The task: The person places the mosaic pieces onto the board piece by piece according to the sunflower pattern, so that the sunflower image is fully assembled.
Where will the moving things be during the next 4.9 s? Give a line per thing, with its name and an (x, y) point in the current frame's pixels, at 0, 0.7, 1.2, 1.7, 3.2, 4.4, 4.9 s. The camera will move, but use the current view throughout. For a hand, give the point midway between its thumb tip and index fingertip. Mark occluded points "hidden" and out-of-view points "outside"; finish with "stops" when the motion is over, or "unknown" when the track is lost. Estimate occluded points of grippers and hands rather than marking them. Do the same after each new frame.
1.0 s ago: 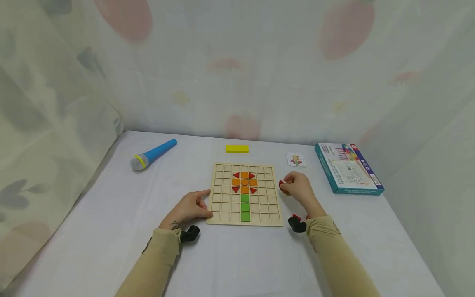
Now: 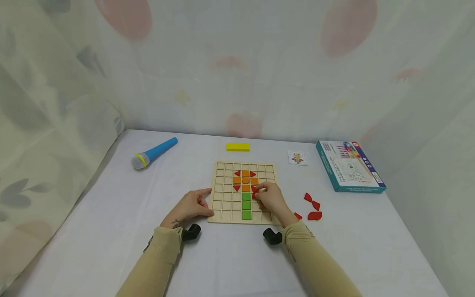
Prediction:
red quarter-circle mosaic piece: (308, 197) (308, 197) (296, 194) (284, 191) (265, 198) stops
red quarter-circle mosaic piece: (316, 205) (316, 205) hidden hidden (314, 203) (255, 206) (254, 205)
right hand: (249, 193) (252, 196) (303, 198) (281, 195) (314, 210) (253, 207) (252, 204)

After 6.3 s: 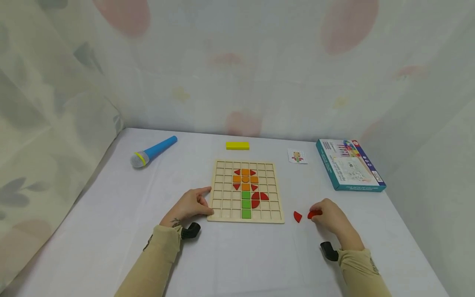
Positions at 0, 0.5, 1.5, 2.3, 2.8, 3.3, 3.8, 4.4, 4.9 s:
red quarter-circle mosaic piece: (310, 215) (285, 208) (236, 194) stops
red quarter-circle mosaic piece: (298, 217) (298, 217) (298, 217) (298, 217) (298, 217) (296, 215) (254, 182) (227, 195) (228, 196)
right hand: (307, 219) (272, 193) (230, 193) (229, 197) (271, 194) (295, 222) (251, 182) (221, 195) (233, 182)

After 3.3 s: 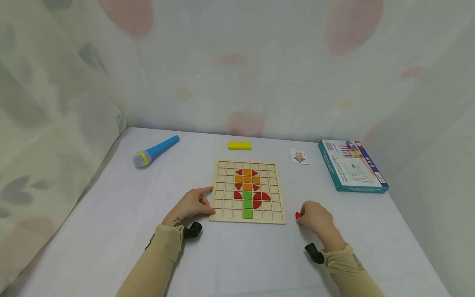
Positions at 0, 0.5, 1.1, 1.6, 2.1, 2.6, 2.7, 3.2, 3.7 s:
red quarter-circle mosaic piece: (298, 215) (256, 182) (229, 195) stops
red quarter-circle mosaic piece: (321, 215) (321, 215) (321, 215) (321, 215) (321, 215) (313, 213) (302, 200) (239, 200) (238, 203)
right hand: (296, 223) (253, 183) (223, 195) (235, 182) (310, 205) (308, 214) (296, 204) (234, 199) (233, 204)

